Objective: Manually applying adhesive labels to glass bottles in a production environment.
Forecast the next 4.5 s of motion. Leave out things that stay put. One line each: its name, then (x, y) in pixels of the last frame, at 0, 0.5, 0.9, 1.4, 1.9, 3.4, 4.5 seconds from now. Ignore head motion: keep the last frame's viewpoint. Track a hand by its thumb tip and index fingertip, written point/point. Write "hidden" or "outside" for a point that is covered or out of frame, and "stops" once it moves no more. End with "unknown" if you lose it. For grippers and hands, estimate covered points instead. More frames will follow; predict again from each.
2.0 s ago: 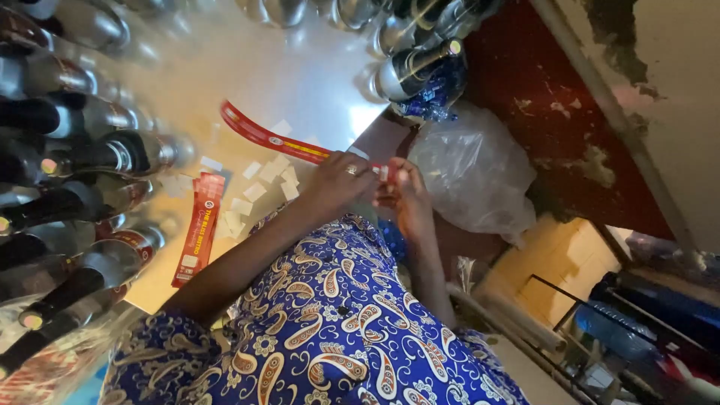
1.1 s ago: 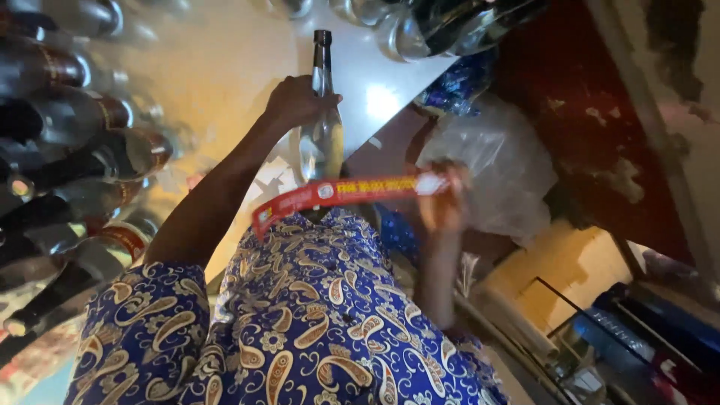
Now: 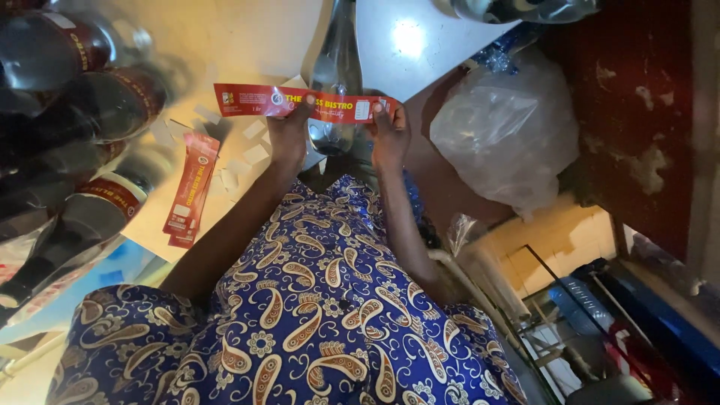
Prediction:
clear glass bottle with black neck: (336, 70) (344, 79) (347, 83) (348, 85) (348, 91) (341, 114) (383, 202)
red adhesive label: (302, 104) (306, 107) (306, 108) (306, 108) (310, 110) (305, 115) (351, 205)
left hand: (313, 97)/(292, 84) (322, 101)/(296, 90) (324, 101)/(298, 91) (323, 102)/(298, 92) (316, 102)/(300, 92) (306, 105)/(315, 118) (350, 205)/(335, 194)
right hand: (378, 106)/(381, 100) (381, 109)/(376, 109) (379, 109)/(374, 108) (378, 112)/(375, 112) (373, 115)/(369, 113) (369, 28)/(362, 41) (507, 165)/(479, 155)

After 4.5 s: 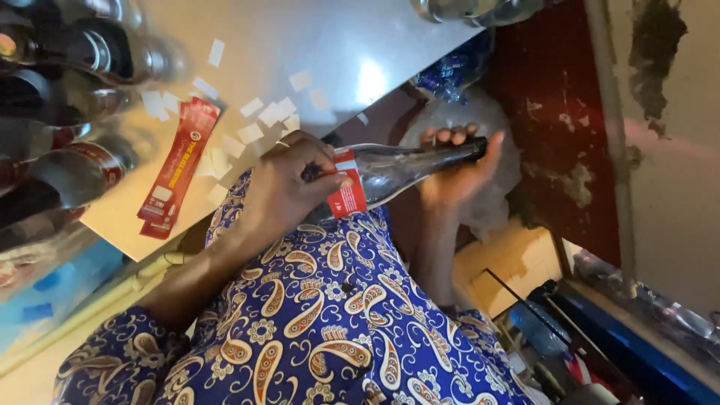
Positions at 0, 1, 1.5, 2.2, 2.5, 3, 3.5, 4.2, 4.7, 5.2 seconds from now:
clear glass bottle with black neck: (377, 174) (389, 209) (390, 213) (389, 200) (364, 156) (132, 136) (116, 163) (137, 147) stops
red adhesive label: (347, 186) (355, 215) (356, 220) (358, 204) (325, 162) hidden hidden hidden hidden hidden
stack of red labels: (179, 166) (179, 166) (179, 166) (179, 166) (179, 166) (203, 157) (209, 168) (242, 140) (409, 152) (411, 163)
white backing paper scraps: (257, 121) (257, 121) (257, 121) (257, 121) (257, 121) (257, 121) (257, 121) (257, 121) (285, 131) (286, 136)
left hand: (345, 181)/(329, 171) (353, 213)/(339, 217) (373, 199)/(355, 178) (340, 228)/(355, 164) (251, 120)/(253, 107) (268, 137)/(235, 97) (262, 130)/(224, 92) (247, 114)/(200, 79) (307, 149)/(282, 106) (307, 172)/(291, 133)
right hand: (500, 139)/(471, 131) (498, 194)/(489, 194) (503, 208)/(492, 204) (527, 187)/(516, 180) (490, 142)/(486, 142) (96, 136)/(107, 132) (116, 201)/(67, 156) (275, 106)/(271, 90) (495, 161)/(499, 151) (513, 178)/(519, 169)

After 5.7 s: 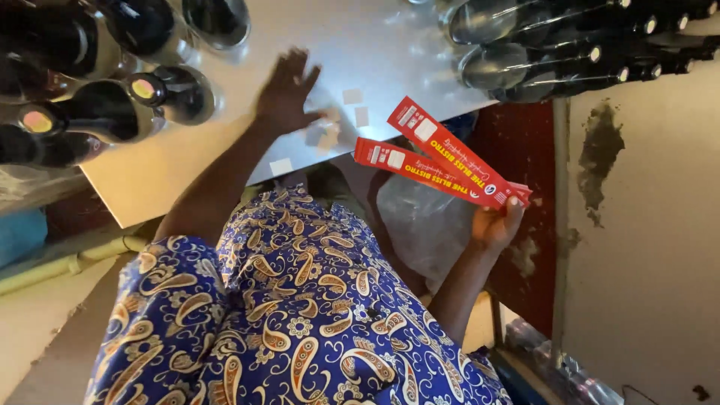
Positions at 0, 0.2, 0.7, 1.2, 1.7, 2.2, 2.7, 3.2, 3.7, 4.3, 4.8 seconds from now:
red adhesive label: hidden hidden hidden hidden hidden hidden hidden (370, 62) (377, 95) (367, 106) (385, 121)
stack of red labels: (442, 163) (449, 166) (462, 179) (451, 167) (381, 153) (305, 117) (314, 104) (306, 103) stops
white backing paper scraps: (332, 126) (341, 130) (333, 143) (368, 193) hidden hidden hidden hidden hidden hidden hidden
left hand: (329, 119)/(323, 68) (346, 179)/(357, 151) (362, 189)/(373, 165) (352, 187)/(354, 177) (374, 137)/(375, 114) (334, 103)/(330, 89) (338, 79)/(324, 52) (361, 64)/(362, 54) (367, 91)/(365, 74) (375, 33)/(368, 26) (338, 70)/(316, 14)
right hand: (515, 195)/(513, 189) (520, 201)/(525, 192) (529, 223)/(538, 212) (518, 197)/(525, 189) (413, 135)/(419, 123) (369, 76)/(368, 75) (366, 89)/(367, 66) (398, 69)/(410, 32) (432, 101)/(421, 78) (365, 167)/(363, 159) (427, 155)/(442, 145)

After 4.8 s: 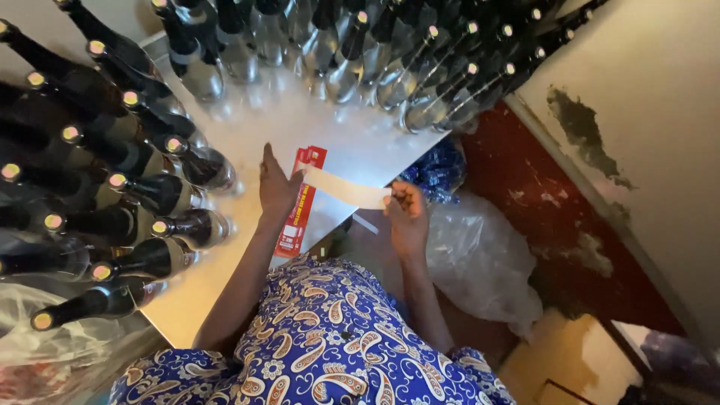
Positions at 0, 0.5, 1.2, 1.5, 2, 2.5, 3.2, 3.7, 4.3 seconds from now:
clear glass bottle with black neck: (348, 65) (348, 65) (348, 65) (348, 65) (353, 132) (357, 156) (358, 148) (355, 166) (359, 167)
red adhesive label: (347, 191) (315, 198) (340, 190) (399, 177) (376, 184) (342, 178) (336, 167) (332, 181) (338, 184)
left hand: (301, 174)/(272, 147) (375, 195)/(379, 182) (387, 215)/(389, 205) (362, 126)/(340, 92) (366, 113)/(347, 117) (352, 190)/(348, 179) (343, 161)/(337, 155) (340, 171)/(327, 165) (346, 174)/(329, 172)
right hand: (386, 201)/(395, 188) (370, 186)/(365, 178) (417, 197)/(413, 194) (432, 197)/(430, 188) (447, 184)/(445, 185) (397, 185)/(395, 184) (385, 183)/(387, 181) (385, 192)/(387, 190) (384, 188)/(381, 194)

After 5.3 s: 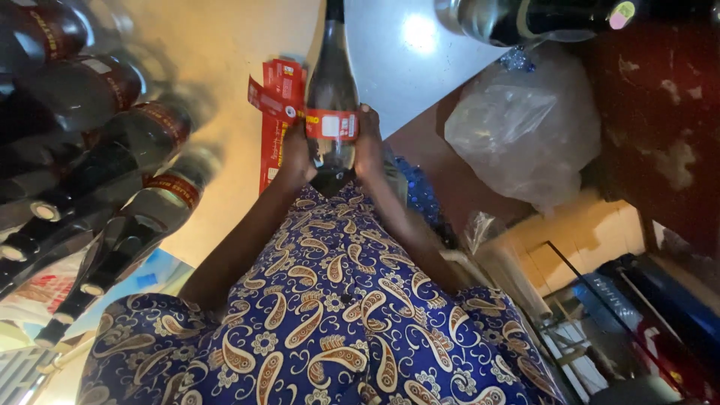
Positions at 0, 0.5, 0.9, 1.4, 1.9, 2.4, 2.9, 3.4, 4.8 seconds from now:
clear glass bottle with black neck: (332, 96) (315, 110) (306, 129) (302, 179) (326, 226) (335, 253) (335, 254) (330, 257) (162, 184)
red adhesive label: (315, 123) (303, 136) (291, 143) (275, 210) (290, 237) (297, 259) (301, 261) (294, 269) hidden
stack of red labels: (276, 129) (276, 129) (276, 129) (276, 129) (276, 129) (276, 129) (276, 129) (276, 129) (237, 143)
left hand: (307, 106)/(318, 117) (300, 120)/(314, 133) (276, 132)/(292, 145) (260, 169)/(279, 162) (273, 237)/(274, 222) (286, 265)/(271, 266) (291, 263)/(278, 262) (296, 250)/(285, 237) (240, 177)/(235, 160)
right hand: (362, 106)/(364, 103) (333, 120)/(334, 104) (299, 77)/(307, 60) (345, 129)/(326, 129) (426, 197)/(414, 198) (441, 251)/(432, 251) (438, 261)/(433, 259) (433, 270)/(429, 265) (166, 196)/(132, 155)

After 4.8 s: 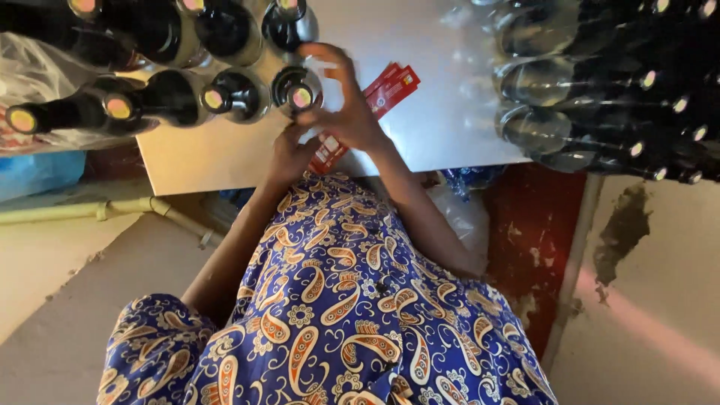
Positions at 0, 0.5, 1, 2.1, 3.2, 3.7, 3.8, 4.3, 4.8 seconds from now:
red adhesive label: hidden hidden (431, 134) (441, 171) (436, 129) (468, 218) (464, 216) (461, 206) (455, 205)
stack of red labels: (369, 110) (364, 100) (398, 148) stops
left hand: (319, 139)/(318, 124) (379, 130)/(379, 101) (450, 123)/(449, 119) (442, 168)/(448, 158) (432, 81)/(425, 70) (472, 216)/(475, 207) (464, 214)/(472, 207) (475, 215)/(484, 205) (466, 202)/(470, 195)
right hand: (307, 103)/(325, 52) (411, 76)/(409, 72) (476, 136)/(479, 111) (487, 189)/(488, 170) (432, 209)/(441, 199) (493, 231)/(509, 213) (479, 224)/(494, 205) (451, 211)/(463, 190) (482, 215)/(475, 198)

